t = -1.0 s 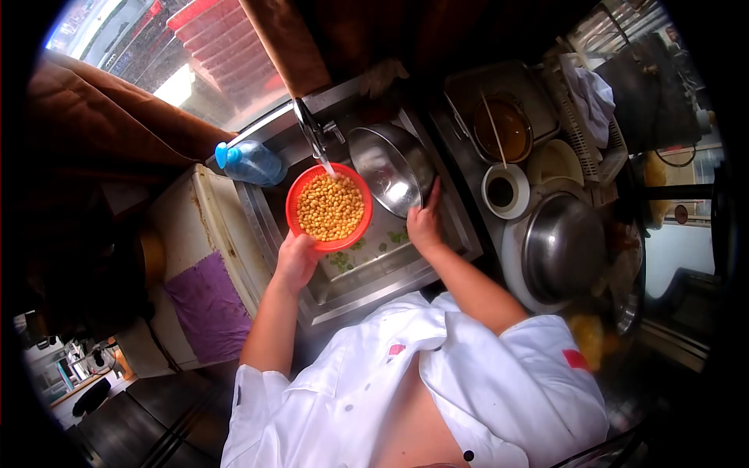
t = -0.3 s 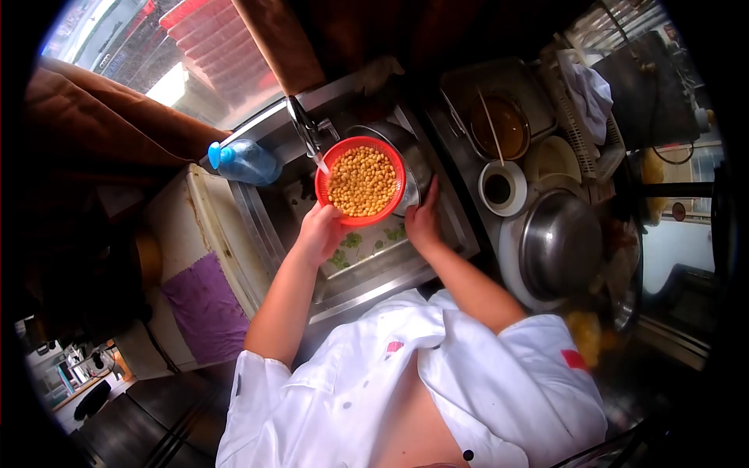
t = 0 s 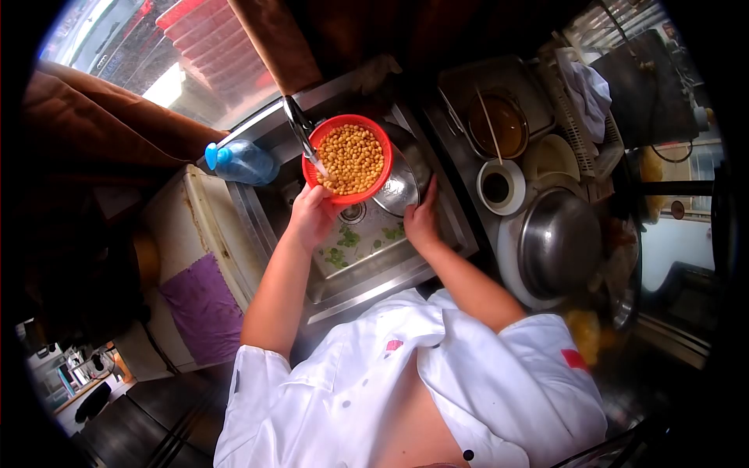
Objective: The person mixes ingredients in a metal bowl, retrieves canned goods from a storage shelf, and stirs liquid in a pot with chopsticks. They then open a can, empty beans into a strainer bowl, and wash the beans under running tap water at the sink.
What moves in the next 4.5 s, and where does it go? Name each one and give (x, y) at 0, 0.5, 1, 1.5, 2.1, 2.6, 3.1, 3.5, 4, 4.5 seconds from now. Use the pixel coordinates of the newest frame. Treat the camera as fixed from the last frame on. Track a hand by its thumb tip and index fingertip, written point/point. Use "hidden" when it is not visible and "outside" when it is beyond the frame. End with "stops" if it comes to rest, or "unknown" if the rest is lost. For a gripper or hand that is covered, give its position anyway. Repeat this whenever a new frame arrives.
red strainer bowl of beans: (348, 159) (311, 180) (342, 184) (314, 186) (314, 184) (323, 186) (303, 185) (288, 200) (288, 201) (303, 225)
stainless steel mixing bowl: (387, 167) (386, 167) (384, 170) (386, 171) (385, 171) (384, 168) (386, 172) (355, 185) (363, 173) (395, 152)
left hand: (329, 192)/(334, 168) (300, 214)/(301, 188) (324, 218)/(330, 190) (302, 220)/(305, 193) (304, 219)/(305, 190) (312, 219)/(313, 192) (296, 219)/(292, 194) (282, 236)/(278, 208) (281, 236)/(278, 208) (296, 250)/(297, 231)
right hand: (413, 205)/(437, 175) (411, 201)/(434, 173) (407, 205)/(431, 176) (412, 205)/(436, 177) (413, 206)/(437, 177) (411, 202)/(436, 173) (407, 204)/(417, 191) (375, 214)/(367, 210) (387, 201)/(400, 187) (432, 191)/(450, 160)

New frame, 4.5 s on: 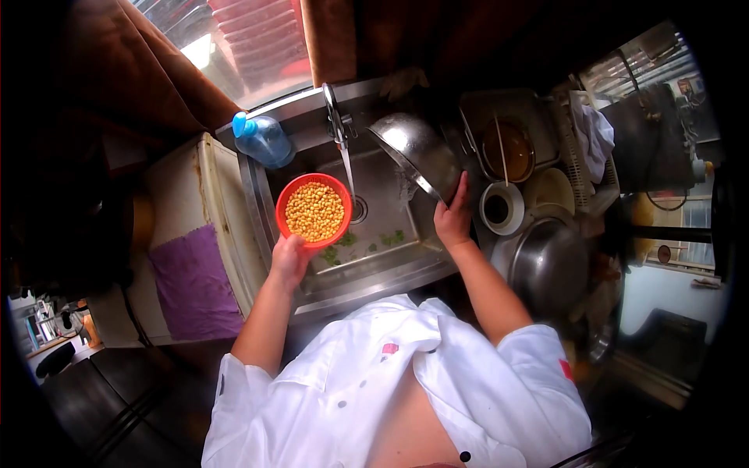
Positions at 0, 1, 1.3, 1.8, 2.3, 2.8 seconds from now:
red strainer bowl of beans: (314, 211) (363, 232) (431, 221) (441, 235) (453, 240) (447, 234)
stainless steel mixing bowl: (415, 157) (441, 191) (443, 215) (462, 236) (471, 246) (465, 242)
left hand: (303, 234)/(306, 216) (355, 261)/(361, 248) (417, 242)/(419, 244) (336, 205)/(338, 207) (363, 187)/(358, 191) (351, 216)/(349, 217)
right hand: (442, 199)/(465, 172) (470, 236)/(499, 210) (466, 255)/(485, 231) (472, 276)/(476, 261) (468, 291)/(469, 282) (463, 286)/(465, 277)

